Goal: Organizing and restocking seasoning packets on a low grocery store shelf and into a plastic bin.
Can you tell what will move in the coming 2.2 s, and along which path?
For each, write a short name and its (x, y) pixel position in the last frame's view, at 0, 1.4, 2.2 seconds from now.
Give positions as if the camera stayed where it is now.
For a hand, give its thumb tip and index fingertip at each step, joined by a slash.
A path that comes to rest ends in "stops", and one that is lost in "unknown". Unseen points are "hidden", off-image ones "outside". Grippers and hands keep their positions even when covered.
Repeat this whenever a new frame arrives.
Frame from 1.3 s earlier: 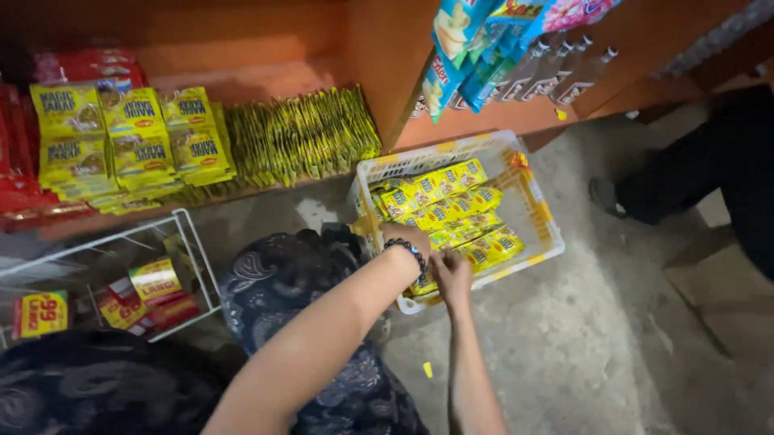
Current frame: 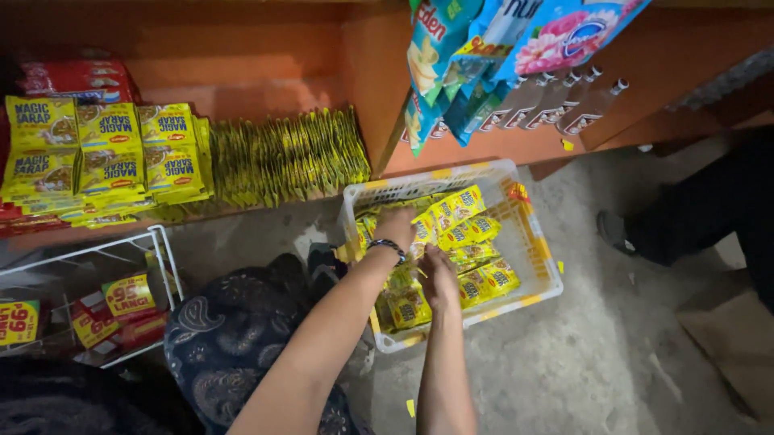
yellow Magic Sarap sachet strip: (440, 216) (440, 224) (229, 169)
left hand: (415, 228)/(413, 219) (449, 169)/(442, 165) (104, 129)/(126, 115)
right hand: (430, 247)/(430, 252) (464, 203)/(468, 181) (123, 62)/(116, 43)

